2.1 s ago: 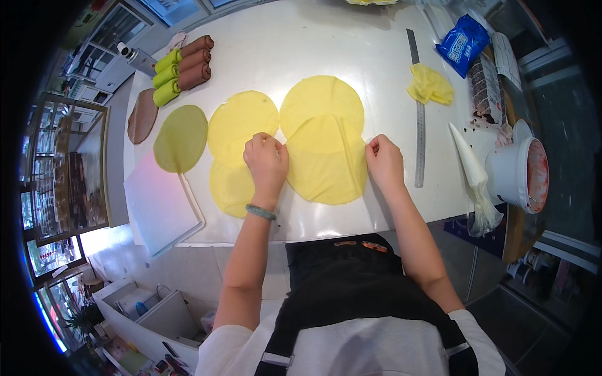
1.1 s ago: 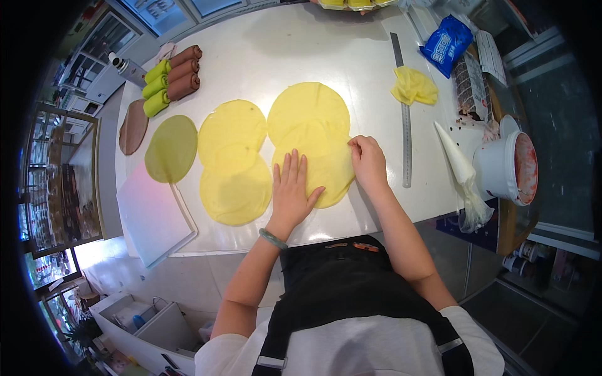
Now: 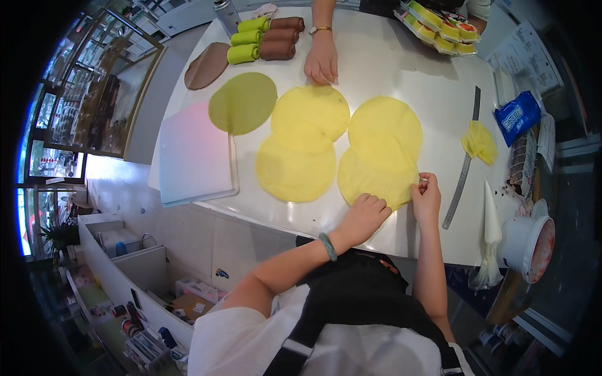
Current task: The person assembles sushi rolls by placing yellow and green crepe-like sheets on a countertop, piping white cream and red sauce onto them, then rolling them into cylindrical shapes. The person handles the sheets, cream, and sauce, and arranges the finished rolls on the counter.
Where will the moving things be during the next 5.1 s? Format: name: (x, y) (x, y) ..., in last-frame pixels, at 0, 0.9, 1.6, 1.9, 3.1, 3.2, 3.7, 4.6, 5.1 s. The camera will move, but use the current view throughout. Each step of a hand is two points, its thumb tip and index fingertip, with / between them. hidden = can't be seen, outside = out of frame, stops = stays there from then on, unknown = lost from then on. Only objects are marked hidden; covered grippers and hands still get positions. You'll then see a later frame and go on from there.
left hand: (383, 218)/(382, 215) (333, 139)/(330, 126) (323, 108)/(318, 107) (336, 111)/(327, 111) (323, 113)/(306, 90) (316, 108)/(299, 86) (360, 217)/(368, 205) (360, 220)/(360, 215) (358, 176)/(355, 144)
right hand: (413, 184)/(420, 176) (418, 196)/(422, 190) (422, 208)/(425, 203) (423, 208)/(425, 203) (422, 202)/(424, 197) (421, 199)/(423, 194) (401, 214)/(404, 202) (393, 224)/(391, 219) (410, 168)/(415, 170)

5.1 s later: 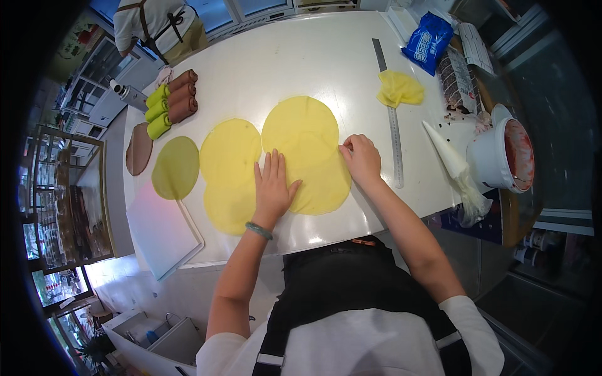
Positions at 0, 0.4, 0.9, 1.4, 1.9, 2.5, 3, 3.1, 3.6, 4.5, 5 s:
clear piping bag of white cream: (456, 166) (456, 166) (443, 173) (425, 186) (350, 163) (154, 211) (229, 135) (219, 136) (249, 151) (219, 144) (221, 218)
left hand: (298, 181)/(280, 155) (301, 186)/(279, 155) (388, 196)/(410, 155) (420, 185)/(447, 163) (358, 192)/(317, 128) (118, 124)/(163, 132) (138, 220)/(143, 190) (146, 228)/(151, 199) (159, 234)/(166, 206) (166, 255)/(170, 229) (173, 247)/(171, 203)
right hand: (342, 149)/(348, 149) (360, 148)/(370, 138) (433, 177)/(443, 160) (428, 193)/(439, 172) (364, 127)/(350, 150) (162, 173)/(172, 179) (246, 114)/(245, 128) (230, 117)/(232, 128) (265, 132)/(269, 148) (226, 122)/(236, 136) (226, 197)/(235, 206)

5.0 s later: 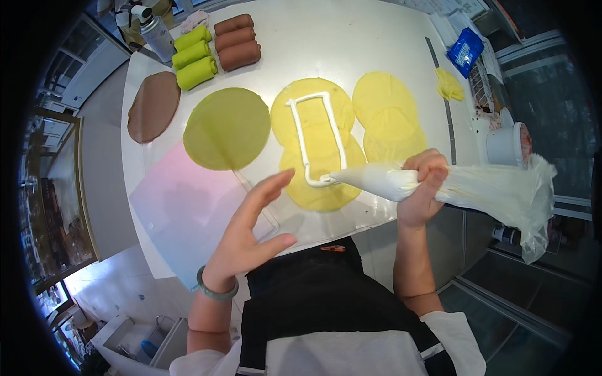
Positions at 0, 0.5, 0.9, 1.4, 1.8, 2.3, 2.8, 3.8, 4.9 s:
clear piping bag of white cream: (406, 182) (324, 187) (389, 120) (381, 121) (381, 143) (393, 163) (359, 119) (378, 166) (440, 79)
left hand: (297, 235)/(284, 169) (448, 127)/(429, 121) (273, 129)/(267, 62) (221, 193)/(224, 153) (243, 206)/(253, 173) (261, 207)/(270, 178) (441, 110)/(463, 78) (265, 169)/(261, 119) (411, 95)/(395, 48)
right hand: (434, 159)/(411, 170) (314, 166)/(309, 185) (414, 110)/(390, 117) (406, 112)/(387, 122) (409, 127)/(390, 141) (411, 145)/(397, 154) (335, 143)/(331, 106) (392, 148)/(376, 161) (436, 71)/(421, 78)

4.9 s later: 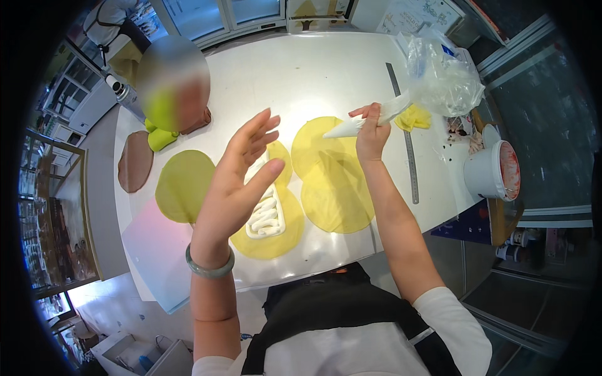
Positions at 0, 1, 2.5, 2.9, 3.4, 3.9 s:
clear piping bag of white cream: (378, 115) (373, 191) (374, 198) (390, 161) (383, 119) (379, 132)
left hand: (282, 165)/(272, 114) (243, 248)/(244, 215) (410, 236)/(410, 213) (411, 195)/(406, 118) (283, 272)/(290, 244) (283, 268)/(290, 243)
right hand: (372, 106)/(358, 118) (372, 184)/(373, 171) (323, 214)/(319, 188) (362, 160)/(359, 152) (372, 116)/(356, 132) (368, 133)/(359, 147)

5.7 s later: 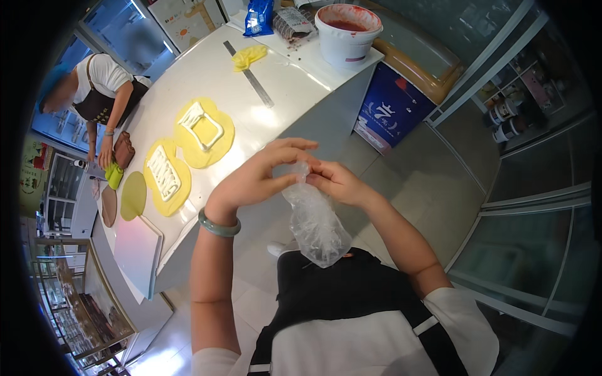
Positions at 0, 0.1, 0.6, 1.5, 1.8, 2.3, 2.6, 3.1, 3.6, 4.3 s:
clear piping bag of white cream: (312, 214) (343, 205) (324, 195) (235, 281) (261, 297) (268, 358) outside (328, 373) outside outside
left hand: (299, 174)/(312, 153) (310, 167)/(311, 167) (280, 189)/(290, 187) (247, 277)/(228, 264) (258, 284)/(236, 284) (259, 348)/(251, 359) (290, 357)/(284, 366) (317, 370)/(307, 373) outside outside
right hand: (305, 176)/(298, 177) (325, 172)/(315, 170) (357, 177)/(347, 179) (204, 251)/(201, 261) (225, 313)/(227, 318) (282, 357)/(272, 367) (356, 366)/outside outside outside outside

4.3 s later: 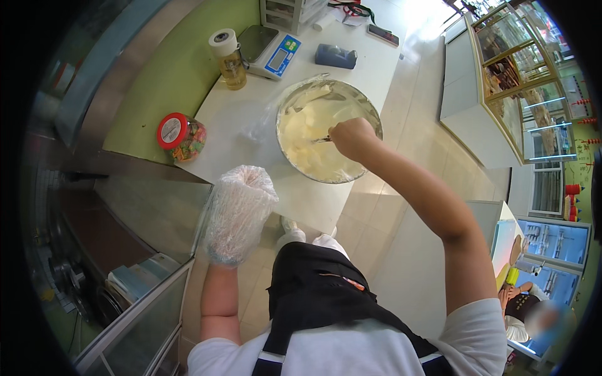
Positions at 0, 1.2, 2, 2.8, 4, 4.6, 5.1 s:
clear piping bag of white cream: (240, 209) (265, 194) (295, 159) (234, 167) (269, 170) (281, 152) (224, 171)
spatula with dark handle: (322, 140) (325, 147) (363, 158) (378, 137) (354, 133) (401, 143) (362, 165)
left hand: (264, 199)/(260, 196) (278, 195)/(291, 175) (325, 152)/(314, 129) (259, 152)/(238, 127) (304, 163)/(268, 123) (319, 141)/(283, 102) (257, 167)/(221, 133)
right hand: (343, 137)/(346, 137) (335, 144)/(345, 147) (381, 184)/(370, 157) (408, 148)/(397, 136) (377, 164)/(365, 144) (415, 182)/(405, 159) (394, 180)/(378, 161)

